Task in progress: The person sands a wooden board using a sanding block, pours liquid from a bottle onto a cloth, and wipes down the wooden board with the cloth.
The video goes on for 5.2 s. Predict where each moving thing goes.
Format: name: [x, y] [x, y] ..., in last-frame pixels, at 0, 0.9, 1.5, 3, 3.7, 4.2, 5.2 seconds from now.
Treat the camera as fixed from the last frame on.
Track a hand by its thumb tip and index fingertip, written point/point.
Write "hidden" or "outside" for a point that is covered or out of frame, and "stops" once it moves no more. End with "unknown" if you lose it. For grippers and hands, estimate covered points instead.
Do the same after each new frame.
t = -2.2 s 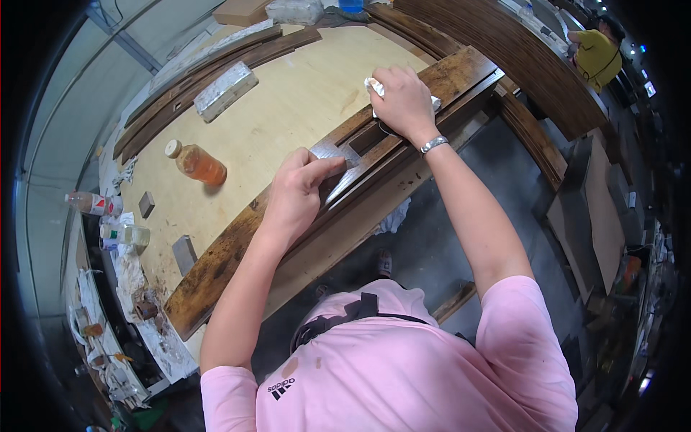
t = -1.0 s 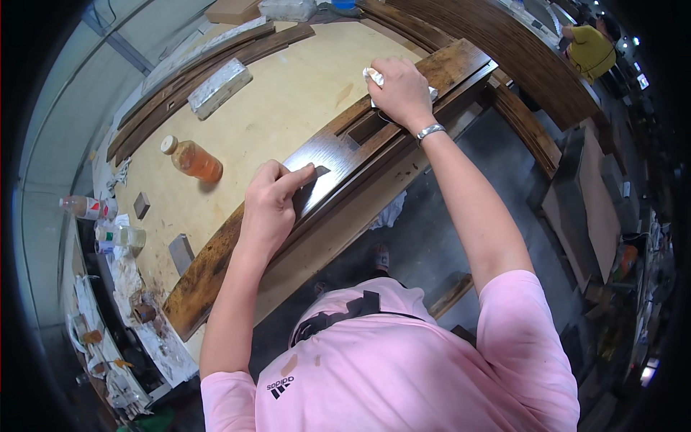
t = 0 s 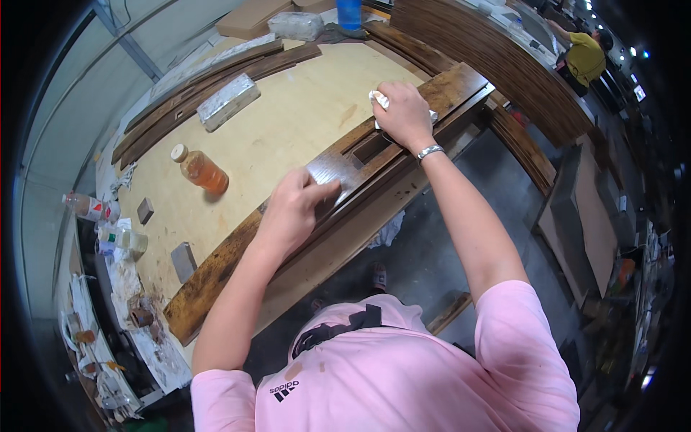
white cloth: [380, 100] [399, 97] [214, 271] [270, 223] [185, 257] [186, 249] [173, 296]
plastic bottle of amber liquid: [202, 171] [202, 171] [202, 171] [202, 171] [200, 171] [193, 188] [201, 183]
small thin gray sanding strip: [338, 190] [152, 293] hidden hidden [188, 328] stops
left hand: [304, 198]/[330, 183] [170, 297]/[164, 284] [179, 281]/[178, 271] [254, 234]/[248, 218] [175, 269]/[176, 253] [178, 250]/[177, 236] [191, 334]/[174, 313]
right hand: [374, 100]/[380, 96] [391, 95]/[395, 90] [217, 307]/[200, 297] [257, 186]/[264, 197] [205, 185]/[200, 161] [213, 186]/[191, 181] [214, 195]/[202, 173]

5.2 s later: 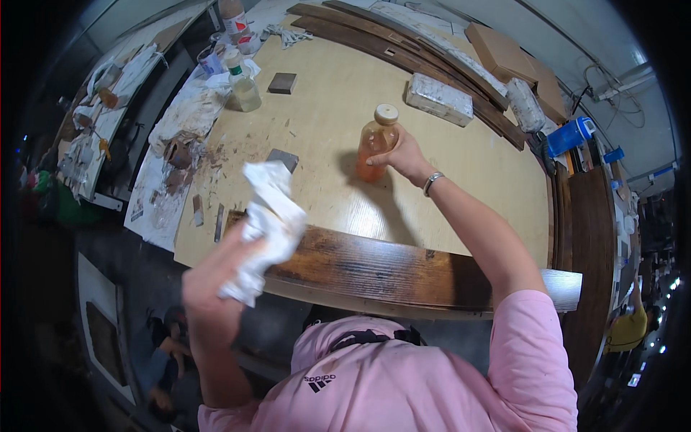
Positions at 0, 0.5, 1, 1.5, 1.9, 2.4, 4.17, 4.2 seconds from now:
white cloth: [270, 225] [310, 243] [226, 246] [343, 254] [389, 265] [325, 246] [355, 238] [355, 238]
plastic bottle of amber liquid: [377, 145] [387, 157] stops
left hand: [253, 279]/[253, 240] [312, 295]/[317, 266] [262, 285]/[263, 263] [346, 300]/[358, 279] [361, 309]/[391, 289] [324, 291]/[354, 278] [350, 273]/[362, 237] [352, 274]/[362, 237]
right hand: [369, 162]/[375, 130] [421, 309]/[425, 245] [420, 298]/[426, 249] [414, 291]/[420, 244] stops

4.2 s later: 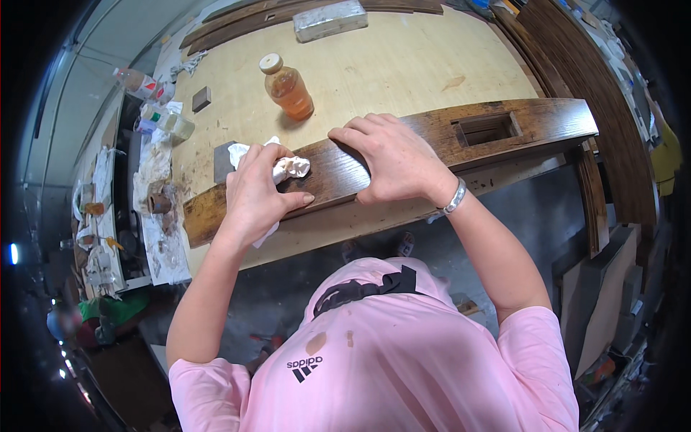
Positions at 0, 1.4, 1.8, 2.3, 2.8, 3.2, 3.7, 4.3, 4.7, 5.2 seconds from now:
white cloth: [279, 165] [292, 166] [255, 178] [286, 157] [267, 168] [275, 170] [265, 168] [361, 230] [375, 285] [423, 234]
small thin gray sanding strip: hidden hidden hidden hidden hidden hidden hidden [210, 229] [240, 252] [207, 273]
left hand: [298, 199]/[286, 161] [297, 224]/[317, 198] [252, 219]/[269, 205] [266, 195]/[275, 164] [241, 176]/[255, 160] [248, 177]/[267, 160] [244, 184]/[255, 166] [205, 229]/[200, 225] [235, 264]/[234, 248] [212, 277]/[205, 268]
right hand: [364, 184]/[340, 137] [367, 190]/[340, 136] [369, 188]/[342, 134] [370, 189]/[344, 134] [364, 193]/[339, 136] [345, 137]/[339, 101] [311, 107]/[319, 93] [385, 203]/[378, 190] [403, 271]/[394, 258] [440, 243]/[435, 217]

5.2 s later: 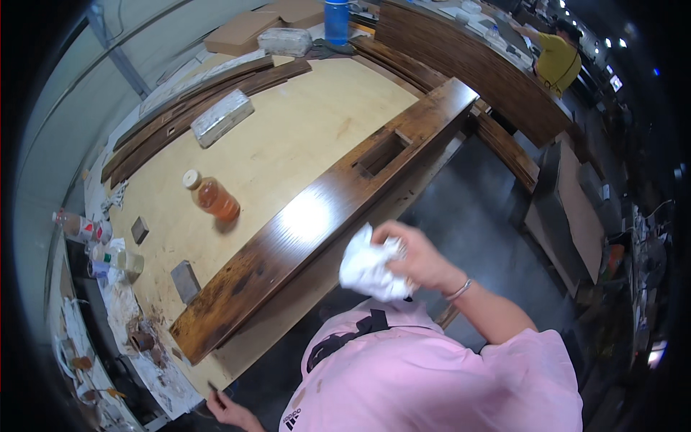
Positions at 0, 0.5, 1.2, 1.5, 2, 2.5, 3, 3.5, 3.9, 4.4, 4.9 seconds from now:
white cloth: [370, 266] [453, 80] [446, 98] [446, 100] [444, 100] [444, 100] [443, 101] [446, 100] [450, 97] [372, 112] [200, 256]
small thin gray sanding strip: [215, 392] [408, 144] [409, 146] [420, 136] [425, 118] [434, 111] [429, 120] [434, 128] [216, 267] [219, 369] hidden
left hand: [221, 392]/[211, 388] [384, 156]/[394, 139] [387, 158]/[397, 146] [402, 143]/[412, 133] [411, 126]/[420, 119] [423, 118]/[431, 113] [413, 125]/[421, 119] [421, 136]/[425, 128] [216, 285]/[210, 276] [193, 362]/[188, 357] [199, 275]/[195, 267]
right hand: [388, 264]/[372, 247] [456, 81]/[450, 75] [448, 93]/[444, 91] [447, 94]/[444, 92] [446, 96]/[443, 95] [443, 97]/[443, 96] [443, 97]/[442, 97] [445, 96]/[443, 96] [454, 95]/[449, 89] [361, 85]/[357, 91] [174, 207]/[190, 222]

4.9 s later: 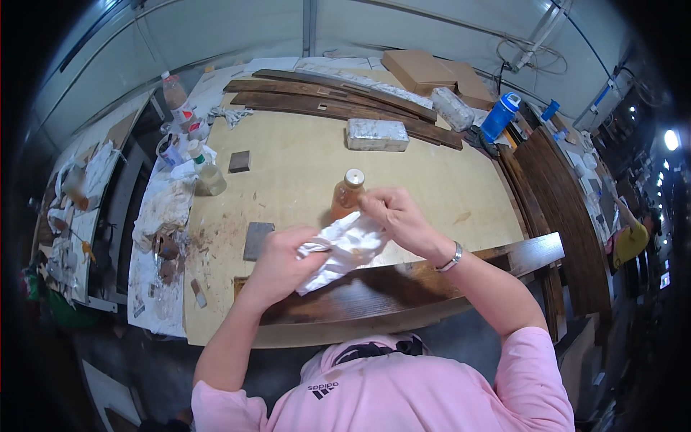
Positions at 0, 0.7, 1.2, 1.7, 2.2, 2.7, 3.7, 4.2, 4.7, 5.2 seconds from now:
white cloth: [343, 248] [326, 235] [322, 218] [335, 230] [337, 233] [332, 229] [517, 261] [518, 264] [559, 248] [563, 250]
plastic bottle of amber liquid: [348, 195] [340, 187] [370, 206] [406, 197] [398, 190] [322, 180] [373, 197] stops
left hand: [325, 260]/[324, 250] [303, 245]/[306, 220] [312, 224]/[313, 202] [330, 222]/[335, 209] [330, 223]/[335, 211] [324, 224]/[328, 211] [492, 265]/[509, 270] [497, 268]/[514, 270] [541, 255]/[553, 257] [542, 251]/[556, 257]
right hand: [359, 196]/[354, 216] [334, 211]/[333, 186] [386, 232]/[367, 200] [408, 209]/[400, 192] [397, 202]/[392, 186] [313, 202]/[314, 183] [434, 309]/[444, 267] [443, 303]/[433, 275] [435, 298]/[437, 266] [430, 299]/[435, 261]

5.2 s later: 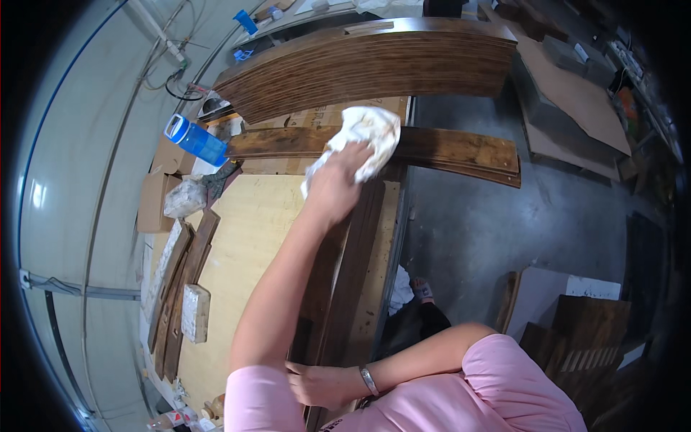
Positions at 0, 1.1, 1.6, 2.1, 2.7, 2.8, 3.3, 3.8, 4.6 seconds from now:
white cloth: [365, 138] [288, 302] [317, 272] [351, 180] [365, 168] [365, 154] [369, 143] [356, 167] [323, 299]
left hand: [347, 191]/[370, 158] [280, 329]/[279, 307] [276, 302]/[288, 280] [305, 345]/[281, 331] [311, 339]/[286, 326] [311, 339]/[285, 326] stops
right hand: [319, 399]/[283, 384] [320, 400]/[315, 395] [343, 231]/[319, 232] [348, 198]/[347, 189] [361, 161]/[363, 149] [362, 155]/[363, 143] [366, 146]/[366, 135] [358, 175]/[362, 155] [329, 298]/[327, 288]

